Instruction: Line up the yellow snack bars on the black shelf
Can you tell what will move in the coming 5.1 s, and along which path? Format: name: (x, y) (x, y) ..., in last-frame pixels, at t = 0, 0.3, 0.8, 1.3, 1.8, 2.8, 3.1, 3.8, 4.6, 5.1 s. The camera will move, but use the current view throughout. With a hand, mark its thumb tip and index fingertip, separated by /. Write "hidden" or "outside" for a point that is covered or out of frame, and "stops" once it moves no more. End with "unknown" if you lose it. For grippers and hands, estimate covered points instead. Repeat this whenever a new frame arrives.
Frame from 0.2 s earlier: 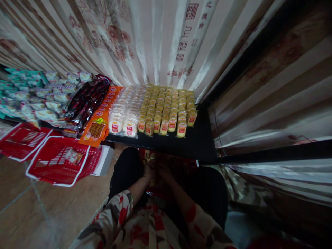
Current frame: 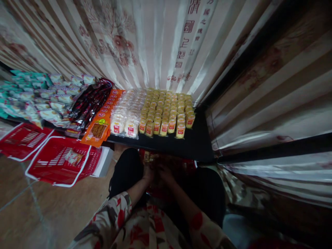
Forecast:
yellow snack bar: hidden hidden (160, 165) (163, 157) (174, 149) (193, 123) (190, 122) stops
left hand: (153, 169)/(155, 168) (154, 174)/(154, 169) (154, 171)/(154, 165) (156, 155)/(160, 155) (174, 148)/(175, 145) (190, 145)/(194, 138) (183, 145)/(186, 139) (180, 148)/(185, 140) unknown
right hand: (159, 169)/(154, 167) (164, 169)/(161, 163) (168, 166)/(164, 157) (172, 156)/(169, 153) (180, 154)/(178, 146) (195, 126)/(195, 124) (191, 124)/(191, 122) (189, 125)/(192, 122) unknown

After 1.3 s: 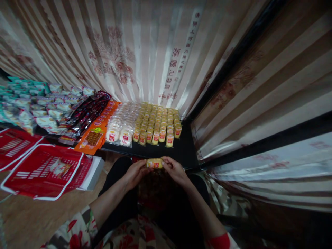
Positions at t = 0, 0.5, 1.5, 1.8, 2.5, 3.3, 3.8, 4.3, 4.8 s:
yellow snack bar: (155, 163) (164, 156) (180, 134) (178, 133) stops
left hand: (148, 161)/(151, 162) (164, 155)/(165, 152) (178, 152)/(181, 146) (172, 153)/(174, 147) (170, 156)/(174, 148) unknown
right hand: (162, 163)/(160, 160) (169, 160)/(167, 153) (181, 136)/(182, 135) (178, 135)/(179, 133) (177, 135)/(180, 133) unknown

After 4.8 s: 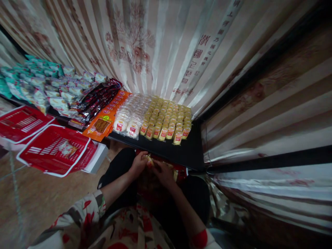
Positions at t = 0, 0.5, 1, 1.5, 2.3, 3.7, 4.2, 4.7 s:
yellow snack bar: (149, 161) (164, 158) (189, 146) (188, 137) (186, 136) stops
left hand: (147, 159)/(148, 153) (163, 155)/(165, 152) (185, 153)/(188, 144) (180, 153)/(183, 144) (177, 151)/(182, 144) unknown
right hand: (153, 168)/(152, 161) (163, 164)/(162, 157) (188, 150)/(189, 145) (188, 139)/(188, 137) (186, 139)/(185, 137) (152, 173)/(152, 171) unknown

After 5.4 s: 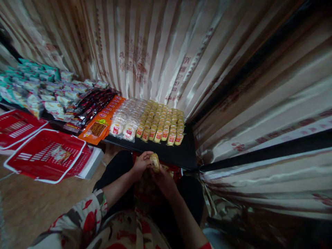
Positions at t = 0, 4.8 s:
yellow snack bar: (155, 163) (185, 118)
left hand: (154, 162)/(153, 155) (156, 190)/(157, 187)
right hand: (160, 166)/(156, 165) (150, 190)/(147, 191)

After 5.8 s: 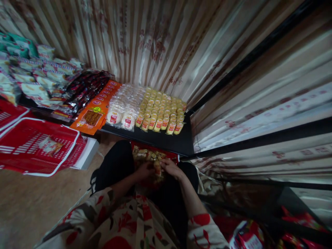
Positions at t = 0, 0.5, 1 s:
yellow snack bar: (157, 167) (159, 156) (167, 156)
right hand: (158, 164)/(159, 168) (161, 161)/(159, 157) (167, 160)/(165, 159)

